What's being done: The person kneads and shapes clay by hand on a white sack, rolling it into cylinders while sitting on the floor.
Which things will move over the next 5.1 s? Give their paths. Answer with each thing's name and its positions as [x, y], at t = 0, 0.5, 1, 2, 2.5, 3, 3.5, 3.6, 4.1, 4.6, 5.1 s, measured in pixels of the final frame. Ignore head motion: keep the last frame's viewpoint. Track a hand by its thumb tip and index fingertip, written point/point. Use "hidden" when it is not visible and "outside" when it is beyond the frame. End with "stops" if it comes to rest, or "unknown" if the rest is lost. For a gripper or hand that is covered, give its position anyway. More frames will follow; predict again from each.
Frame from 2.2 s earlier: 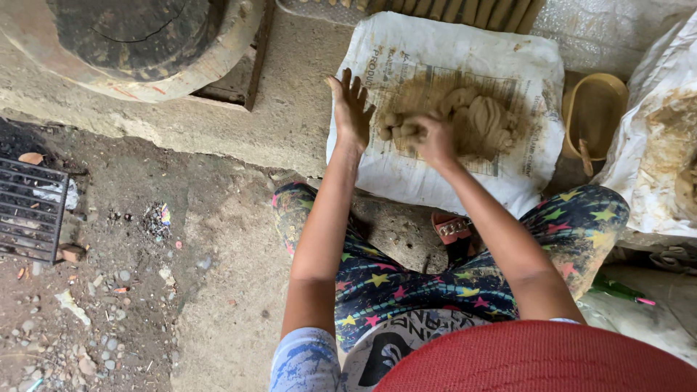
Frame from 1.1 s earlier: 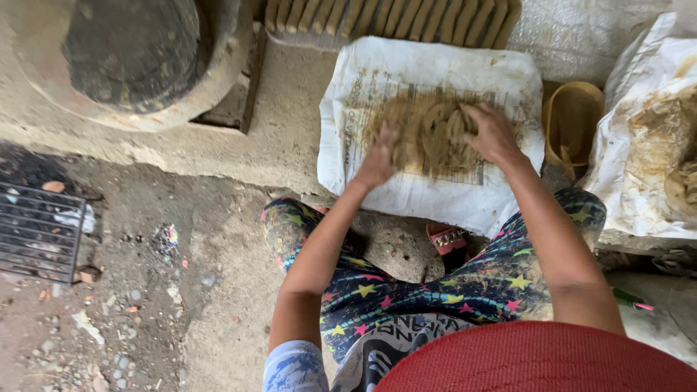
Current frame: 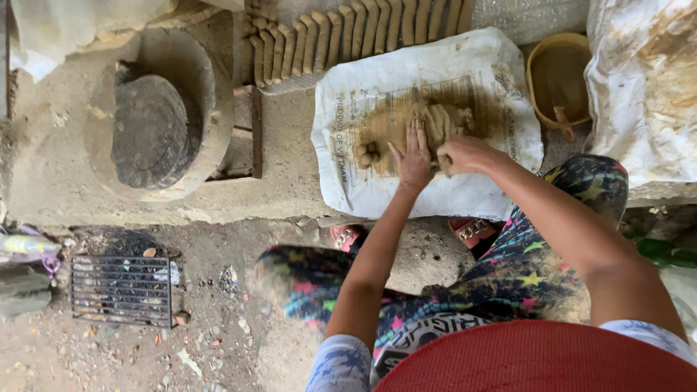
large lump of brown clay: [438, 128] [444, 138] [444, 138] [444, 138] [444, 138] [444, 138] [444, 138] [444, 138] [444, 138] [444, 138] [431, 141]
small clay ball: [444, 163] [420, 162] [413, 163] [402, 180] [412, 167] [397, 169] [397, 183] [395, 180] [352, 147] [352, 136] [353, 135]
left hand: [433, 166]/[420, 147] [403, 135]/[427, 146] [397, 144]/[409, 140] [416, 150]/[438, 136] [419, 155]/[447, 145] [397, 153]/[427, 145] [409, 156]/[446, 152] [395, 149]/[433, 144] [357, 147]/[355, 139] [352, 143]/[353, 130] [439, 191]/[431, 129]
right hand: [451, 163]/[447, 157] [420, 164]/[413, 153] [424, 166]/[427, 151] [398, 198]/[390, 148] [385, 174]/[388, 121] [380, 188]/[375, 132] [374, 206]/[369, 148] [372, 200]/[368, 154] [456, 108]/[474, 71] [458, 117]/[481, 84] [455, 155]/[441, 117]

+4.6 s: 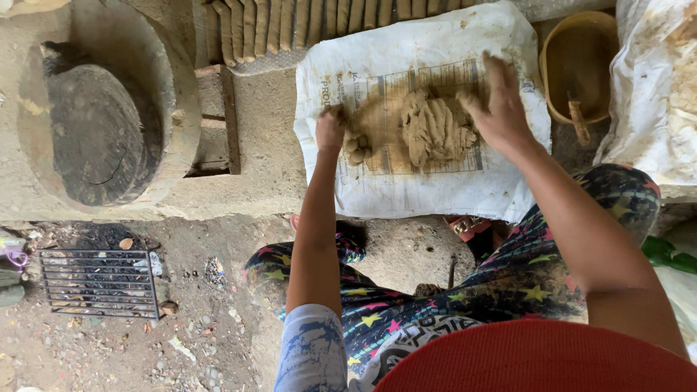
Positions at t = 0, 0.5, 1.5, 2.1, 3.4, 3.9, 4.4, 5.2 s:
large lump of brown clay: [435, 130] [425, 137] [437, 138] [437, 106] stops
small clay ball: hidden hidden [432, 147] [426, 134] [351, 160] [315, 146] [291, 159] [356, 110]
left hand: [339, 120]/[339, 106] [433, 178]/[425, 109] [429, 156]/[425, 111] [416, 114]/[429, 117] [327, 122]/[365, 98] [292, 121]/[331, 88] [288, 141]/[298, 89] [256, 104]/[279, 87]
right hand: [456, 99]/[484, 57] [452, 138]/[436, 94] [432, 149]/[433, 132] [418, 138]/[430, 117] [322, 113]/[325, 71] [317, 129]/[313, 79] [296, 160]/[277, 107] [366, 110]/[360, 95]

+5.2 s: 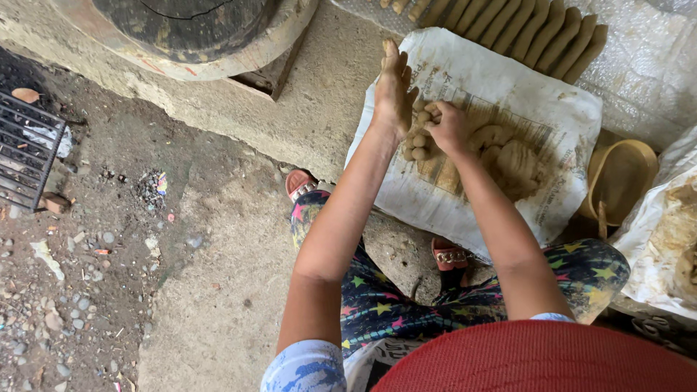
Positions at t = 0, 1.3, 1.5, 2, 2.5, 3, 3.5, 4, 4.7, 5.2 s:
bunch of small clay balls: [416, 146] [416, 146] [416, 146] [424, 143] [431, 126] outside outside outside hidden hidden
left hand: [389, 47]/[392, 49] [434, 71]/[440, 67] [411, 54]/[421, 44] [396, 45]/[395, 36] [388, 52]/[395, 46] [358, 110]/[352, 102] [361, 127]/[365, 101] [359, 138]/[363, 111] [335, 135]/[330, 108] [362, 75]/[365, 64]
right hand: [424, 122]/[428, 108] [497, 192]/[504, 169] [454, 186]/[460, 154] [423, 150]/[410, 144] [443, 140]/[424, 120] outside outside outside [420, 19]/[415, 13] [422, 104]/[414, 83]

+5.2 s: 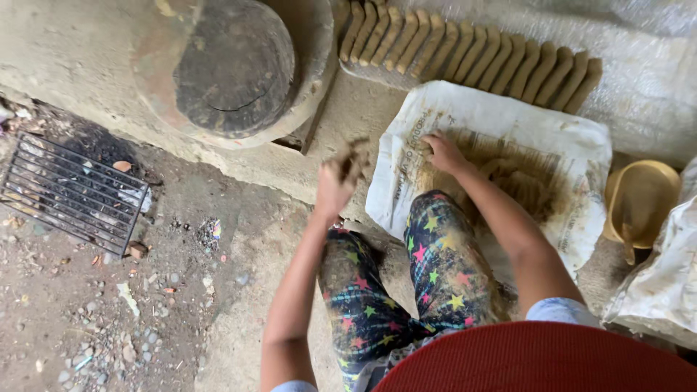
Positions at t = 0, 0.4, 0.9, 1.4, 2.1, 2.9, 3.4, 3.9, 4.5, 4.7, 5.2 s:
large lump of brown clay: [514, 183] [514, 183] [517, 216] [518, 234] [524, 231] stops
small clay ball: hidden hidden hidden hidden hidden [464, 287] [466, 294] [457, 247] [440, 225] [447, 234] [463, 229]
left hand: [363, 153]/[366, 142] [296, 313]/[301, 299] [359, 354]/[370, 330] [444, 313]/[454, 305] [447, 270]/[454, 263] [457, 265]/[475, 264] [465, 267]/[479, 264] [480, 217]/[493, 215] [454, 206]/[473, 209] [450, 200]/[471, 202] [446, 188]/[474, 187]
right hand: [426, 153]/[418, 136] [410, 187]/[407, 171] [520, 228]/[530, 202] [527, 264]/[547, 242] [501, 254]/[501, 231] [470, 295]/[468, 286] [464, 295]/[464, 286] [461, 250]/[481, 204] [461, 221]/[460, 183] [456, 223]/[461, 183] [477, 199]/[477, 168]

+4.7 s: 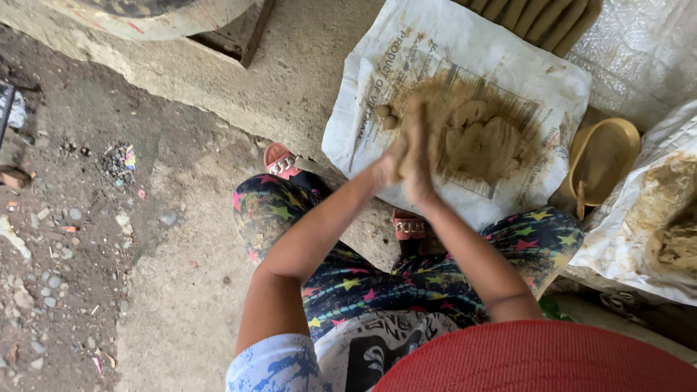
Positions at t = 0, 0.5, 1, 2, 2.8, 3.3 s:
small clay ball: [405, 158] [424, 152] [400, 159] [415, 104] hidden hidden
left hand: [413, 120]/[435, 127] [409, 102]/[440, 108] [410, 96]/[449, 98] [372, 58]/[378, 48] [431, 67]/[435, 62] [436, 69]/[445, 61]
right hand: [417, 139]/[427, 94] [444, 110]/[447, 78] [414, 147]/[430, 88] [420, 111]/[413, 92] [482, 186]/[497, 156] [478, 176]/[491, 174]

